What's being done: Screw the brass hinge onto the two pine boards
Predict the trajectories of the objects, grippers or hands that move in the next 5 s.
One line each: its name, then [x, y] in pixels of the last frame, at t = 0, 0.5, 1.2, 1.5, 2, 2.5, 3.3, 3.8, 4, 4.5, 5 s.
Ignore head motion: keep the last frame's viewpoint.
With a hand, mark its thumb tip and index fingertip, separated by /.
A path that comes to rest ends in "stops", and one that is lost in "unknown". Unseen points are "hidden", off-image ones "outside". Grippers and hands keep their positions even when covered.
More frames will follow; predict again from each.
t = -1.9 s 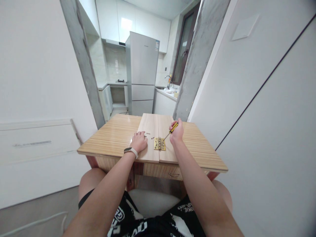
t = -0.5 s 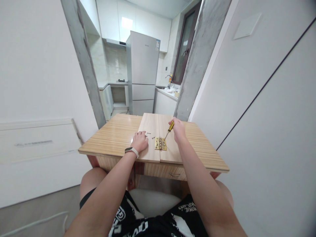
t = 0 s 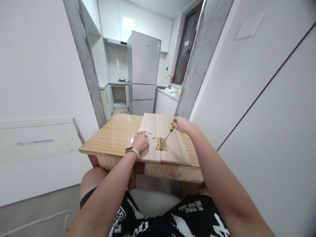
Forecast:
yellow and black screwdriver: [171, 130] [171, 133] [172, 133] [171, 131] [172, 132] [172, 132] [172, 133] [167, 133] [163, 137] [158, 130] [156, 128]
small dark screw: [164, 141] [164, 141] [165, 141] [165, 140] [165, 141] [165, 140] [164, 140] [164, 140] [162, 138] [158, 135] [153, 133]
right hand: [171, 124]/[173, 126] [168, 130]/[174, 130] [169, 131]/[176, 131] [172, 134]/[173, 130] [174, 135]/[174, 131] unknown

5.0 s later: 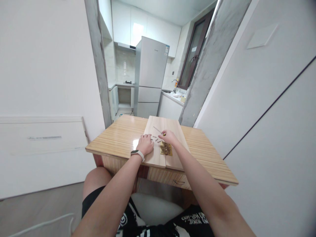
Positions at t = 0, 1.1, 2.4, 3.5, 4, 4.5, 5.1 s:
yellow and black screwdriver: [161, 132] [170, 137] [165, 136] hidden [167, 132] [166, 136] [165, 141]
right hand: [160, 136]/[162, 135] [176, 125]/[172, 132] [162, 126]/[164, 133] [167, 127]/[166, 133] [164, 126]/[163, 130] unknown

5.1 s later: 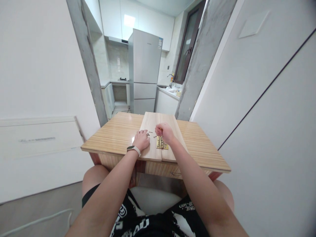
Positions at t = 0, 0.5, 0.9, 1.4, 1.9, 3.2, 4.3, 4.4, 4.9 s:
right hand: [156, 125]/[161, 132] [159, 123]/[160, 131] [161, 120]/[160, 125] [157, 122]/[158, 127] [161, 121]/[161, 129] [165, 121]/[161, 129] [160, 121]/[159, 127] [163, 121]/[160, 127] [159, 123]/[160, 126]

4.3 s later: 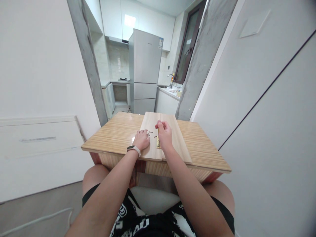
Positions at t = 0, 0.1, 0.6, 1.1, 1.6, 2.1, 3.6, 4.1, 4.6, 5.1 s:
right hand: [160, 121]/[159, 126] [163, 120]/[160, 126] [159, 122]/[160, 125] [156, 121]/[157, 126] [160, 116]/[157, 128] [157, 121]/[162, 126] [162, 133]/[161, 130] [159, 132]/[159, 129] stops

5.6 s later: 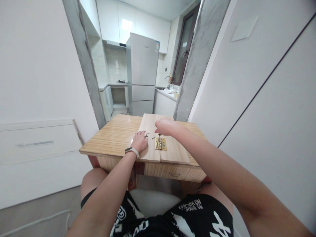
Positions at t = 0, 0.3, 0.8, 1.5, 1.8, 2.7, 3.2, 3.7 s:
yellow and black screwdriver: [160, 134] [160, 134] [161, 133] [179, 140] [184, 140] [180, 140] [177, 136] [173, 135]
small dark screw: [157, 144] [158, 143] [158, 142] [150, 136] [147, 134] hidden hidden hidden
left hand: [146, 138]/[145, 132] [149, 139]/[151, 136] [156, 144]/[158, 145] [150, 133]/[149, 136] [146, 132]/[146, 134] [151, 142]/[153, 143] [151, 139]/[154, 140] [147, 137]/[149, 135]
right hand: [156, 134]/[158, 130] [157, 134]/[157, 131] [161, 133]/[159, 130] [180, 140]/[180, 140] [185, 139]/[189, 139] [182, 136]/[187, 136] [178, 132]/[182, 131] [172, 131]/[176, 129]

